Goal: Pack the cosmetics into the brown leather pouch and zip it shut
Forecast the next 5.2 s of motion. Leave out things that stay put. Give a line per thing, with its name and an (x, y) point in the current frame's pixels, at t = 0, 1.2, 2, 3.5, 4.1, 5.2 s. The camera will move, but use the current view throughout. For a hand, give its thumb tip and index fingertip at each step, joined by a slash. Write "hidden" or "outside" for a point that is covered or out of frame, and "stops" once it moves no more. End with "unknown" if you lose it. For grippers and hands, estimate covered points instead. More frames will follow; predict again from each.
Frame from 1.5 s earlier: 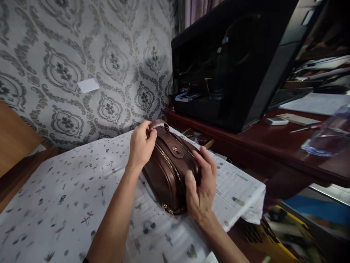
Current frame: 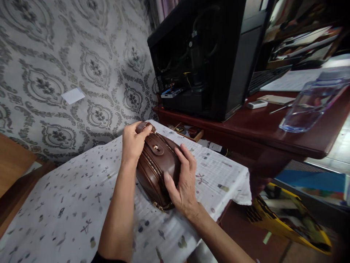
brown leather pouch: (156, 164) (156, 163) (157, 164) (153, 162) (153, 167) (150, 169)
left hand: (151, 125)/(151, 129) (150, 125)/(149, 130) (151, 126)/(150, 131) (151, 127)/(152, 132) (139, 139)/(135, 139) (136, 139)/(135, 146)
right hand: (166, 171)/(174, 148) (174, 148)/(175, 139) (178, 150)/(174, 138) (156, 175)/(160, 151) stops

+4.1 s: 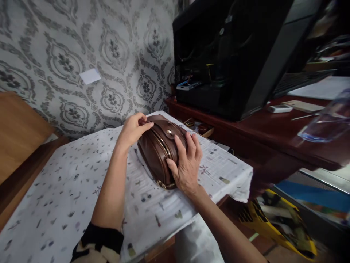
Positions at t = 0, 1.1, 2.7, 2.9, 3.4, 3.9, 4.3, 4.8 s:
brown leather pouch: (162, 150) (160, 151) (164, 149) (163, 150) (163, 145) stops
right hand: (165, 157)/(173, 136) (166, 158)/(172, 137) (169, 156)/(173, 136) (176, 157)/(179, 136) (195, 150)/(193, 136) (174, 118)/(170, 124) (179, 111)/(178, 122) (187, 144)/(187, 133)

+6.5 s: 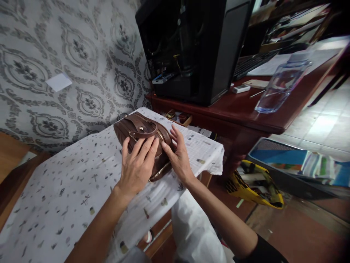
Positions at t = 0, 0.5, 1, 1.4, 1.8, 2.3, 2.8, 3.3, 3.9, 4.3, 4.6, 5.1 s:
brown leather pouch: (142, 141) (143, 145) (139, 147) (139, 146) (141, 142) (138, 141) (139, 142) (140, 143) (142, 144) (145, 146) (143, 146) (149, 145)
left hand: (153, 152)/(160, 138) (137, 139)/(134, 128) (125, 127)/(126, 137) (126, 128)/(129, 137) (140, 140)/(139, 134) (157, 159)/(162, 149) (161, 158)/(163, 148) (158, 158)/(162, 148) (136, 140)/(131, 130) (132, 129)/(132, 138) (131, 129)/(135, 135) (142, 130)/(143, 124)
right hand: (163, 142)/(169, 126) (157, 150)/(150, 141) (148, 156)/(150, 143) (149, 156)/(150, 143) (163, 150)/(157, 136) (159, 132)/(155, 125) (146, 109)/(145, 114) (149, 115)/(147, 115) (153, 147)/(161, 124) (152, 153)/(163, 124) stops

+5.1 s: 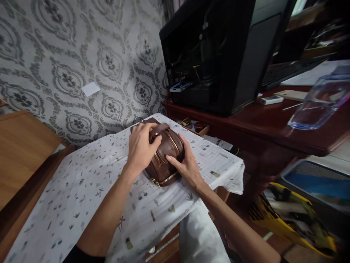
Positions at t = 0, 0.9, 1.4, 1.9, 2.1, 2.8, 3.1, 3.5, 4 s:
left hand: (156, 135)/(157, 129) (166, 134)/(165, 132) (168, 143)/(166, 131) (167, 144)/(165, 132) (167, 144)/(165, 132) (164, 127)/(162, 131) (165, 127)/(163, 132) (156, 135)/(157, 133) (147, 137)/(145, 144)
right hand: (165, 156)/(177, 133) (163, 154)/(171, 134) (176, 144)/(174, 136) (176, 145)/(177, 136) (174, 143)/(177, 133) (171, 151)/(176, 141) (171, 151)/(175, 142) (171, 151)/(176, 142) (164, 156)/(174, 142)

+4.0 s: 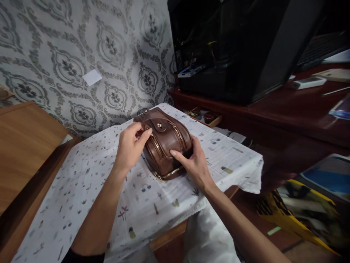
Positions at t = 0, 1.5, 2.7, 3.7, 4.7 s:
brown leather pouch: (163, 142) (166, 143) (163, 142) (159, 137) (156, 140)
left hand: (150, 129)/(148, 136) (174, 118)/(171, 124) (154, 134)/(149, 144) (168, 173)/(178, 159) (169, 173)/(175, 162)
right hand: (169, 149)/(181, 134) (177, 146)/(181, 134) (170, 150)/(180, 135) (180, 144)/(184, 130) (177, 147)/(175, 152)

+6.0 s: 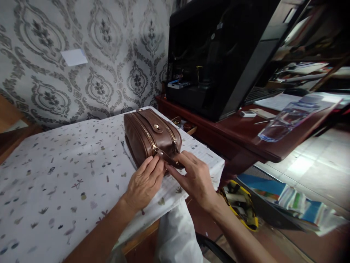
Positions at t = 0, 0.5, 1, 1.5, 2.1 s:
right hand: (167, 162)/(173, 166) (179, 164)/(175, 165) (179, 159)/(171, 154) (165, 177)/(164, 172) (168, 175)/(167, 177)

